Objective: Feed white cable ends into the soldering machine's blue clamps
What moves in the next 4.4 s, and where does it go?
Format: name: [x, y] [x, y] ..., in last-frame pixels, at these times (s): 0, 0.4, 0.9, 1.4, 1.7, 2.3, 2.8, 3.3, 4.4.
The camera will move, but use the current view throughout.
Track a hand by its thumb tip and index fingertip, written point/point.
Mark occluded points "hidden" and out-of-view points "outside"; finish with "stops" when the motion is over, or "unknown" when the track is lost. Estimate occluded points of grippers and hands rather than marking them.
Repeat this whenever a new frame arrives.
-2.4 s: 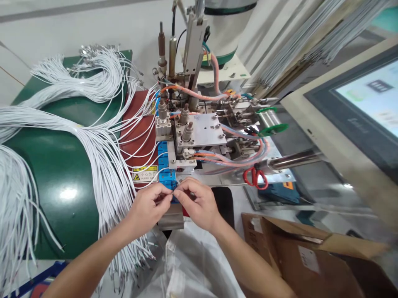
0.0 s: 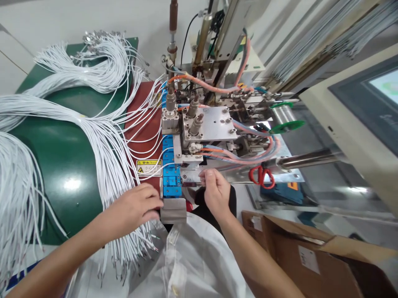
white cable: hidden [173, 202] [180, 185] [179, 183] [176, 184] [177, 193] [178, 184] [179, 182] [173, 179]
left hand: [160, 212]/[163, 207] [171, 201]/[170, 204] [177, 186]/[184, 183] [177, 185]/[181, 186] [175, 186]/[177, 186] [174, 194]/[179, 199] [175, 185]/[177, 182] [175, 185]/[179, 178] [162, 179]/[168, 181]
right hand: [208, 170]/[200, 178] [205, 181]/[193, 187] [191, 183]/[184, 183] [183, 183]/[181, 186] [181, 181]/[180, 185] [181, 191]/[181, 195] [183, 185]/[181, 191] [184, 181]/[182, 182] [186, 179]/[185, 185]

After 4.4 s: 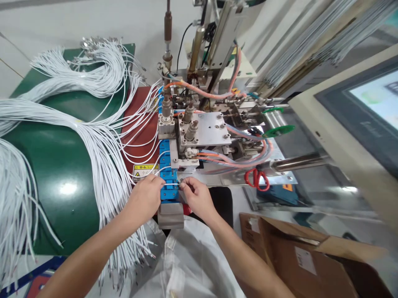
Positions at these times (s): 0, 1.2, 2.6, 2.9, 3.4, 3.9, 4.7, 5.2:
white cable: [170, 184] [155, 175] stops
left hand: [159, 184]/[165, 185] [150, 226]/[144, 227] [173, 188]/[175, 193] [172, 189]/[174, 198] [172, 192]/[172, 203] [170, 195]/[166, 209] [171, 191]/[175, 197] [171, 189]/[173, 195]
right hand: [183, 184]/[182, 189] [206, 176]/[197, 186] [179, 188]/[176, 191] [180, 188]/[176, 192] [178, 191]/[176, 195] [177, 193]/[176, 199] [178, 190]/[177, 194] [178, 193]/[177, 202]

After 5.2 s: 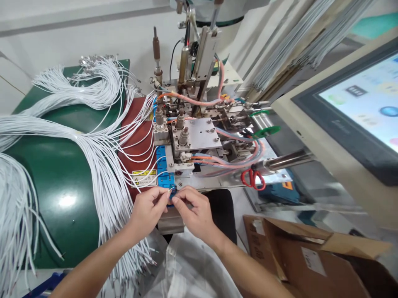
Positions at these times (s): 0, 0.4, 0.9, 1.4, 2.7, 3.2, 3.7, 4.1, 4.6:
white cable: [170, 191] [171, 190] [169, 190] [167, 189] [153, 180] stops
white cable: hidden hidden hidden hidden [162, 234] [178, 196] [172, 197] stops
left hand: [169, 193]/[172, 200] [170, 195]/[174, 185] [162, 192]/[167, 193] [160, 188]/[164, 191] [160, 227]/[157, 234] [171, 204]/[181, 193] [168, 197]/[173, 194] [170, 195]/[174, 203] [170, 197]/[174, 198]
right hand: [176, 197]/[175, 206] [177, 190]/[176, 196] [182, 188]/[180, 194] [182, 188]/[180, 193] [200, 182]/[194, 195] [184, 193]/[183, 200] [183, 192]/[180, 191] [178, 192]/[176, 196] [178, 193]/[178, 197]

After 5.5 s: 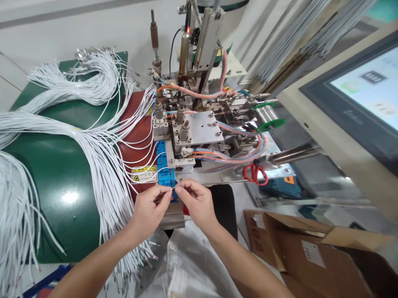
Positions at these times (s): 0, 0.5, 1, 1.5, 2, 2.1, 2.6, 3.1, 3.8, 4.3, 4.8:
white cable: [172, 189] [170, 186] [168, 185] [168, 186] [152, 175] stops
white cable: hidden hidden hidden hidden hidden hidden [169, 212] [180, 194] [173, 191] stops
left hand: [170, 192]/[173, 194] [161, 189]/[167, 189] [158, 185]/[165, 187] [158, 187]/[164, 188] [155, 217]/[155, 217] [149, 233]/[143, 235] [165, 209]/[164, 210] [173, 203]/[182, 189] [173, 192]/[175, 192] [170, 190]/[173, 189] [169, 191]/[173, 189]
right hand: [177, 187]/[177, 192] [183, 184]/[182, 189] [181, 183]/[181, 189] [180, 179]/[182, 190] [201, 173]/[196, 185] [201, 174]/[196, 186] [198, 188]/[191, 197] [182, 189]/[182, 198] [179, 190]/[177, 193] stops

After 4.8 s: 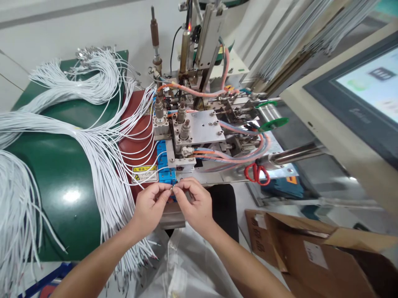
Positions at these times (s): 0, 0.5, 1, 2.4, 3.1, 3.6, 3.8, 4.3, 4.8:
white cable: [171, 190] [171, 190] [171, 189] [167, 186] [150, 176] stops
white cable: hidden hidden hidden hidden hidden [167, 202] [173, 194] [173, 188] [173, 188]
left hand: [169, 190]/[173, 189] [169, 191]/[172, 190] [171, 192]/[173, 184] [159, 186]/[165, 186] [146, 234]/[139, 235] [164, 201]/[164, 204] [169, 195]/[174, 183] [171, 191]/[174, 190] [170, 191]/[173, 190]
right hand: [178, 187]/[176, 192] [178, 189]/[177, 198] [177, 187]/[175, 191] [180, 177]/[183, 189] [200, 173]/[197, 186] [195, 188]/[187, 193] [182, 194]/[177, 194] [177, 186]/[176, 192] [178, 186]/[177, 192]

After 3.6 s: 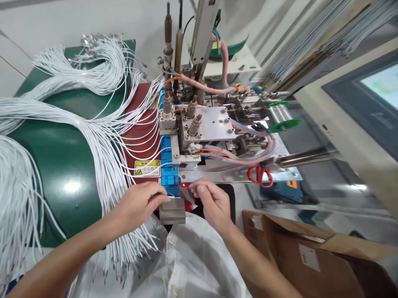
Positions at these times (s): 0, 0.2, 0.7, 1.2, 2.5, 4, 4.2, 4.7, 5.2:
white cable: [170, 197] [176, 190] [176, 184] [176, 184] [173, 191] [172, 180] [172, 181] [172, 181] [154, 171]
left hand: [166, 196]/[166, 199] [172, 190]/[178, 179] [174, 187]/[176, 185] [172, 187]/[175, 186] [171, 193]/[175, 197] [163, 180]/[169, 183] [162, 181]/[169, 184] [163, 182]/[169, 183] [159, 203]/[162, 199]
right hand: [199, 184]/[190, 189] [185, 190]/[181, 190] [181, 182]/[179, 188] [181, 181]/[180, 188] [178, 188]/[179, 196] [183, 180]/[183, 185] [184, 175]/[182, 182] [183, 175]/[184, 187] [205, 171]/[198, 183]

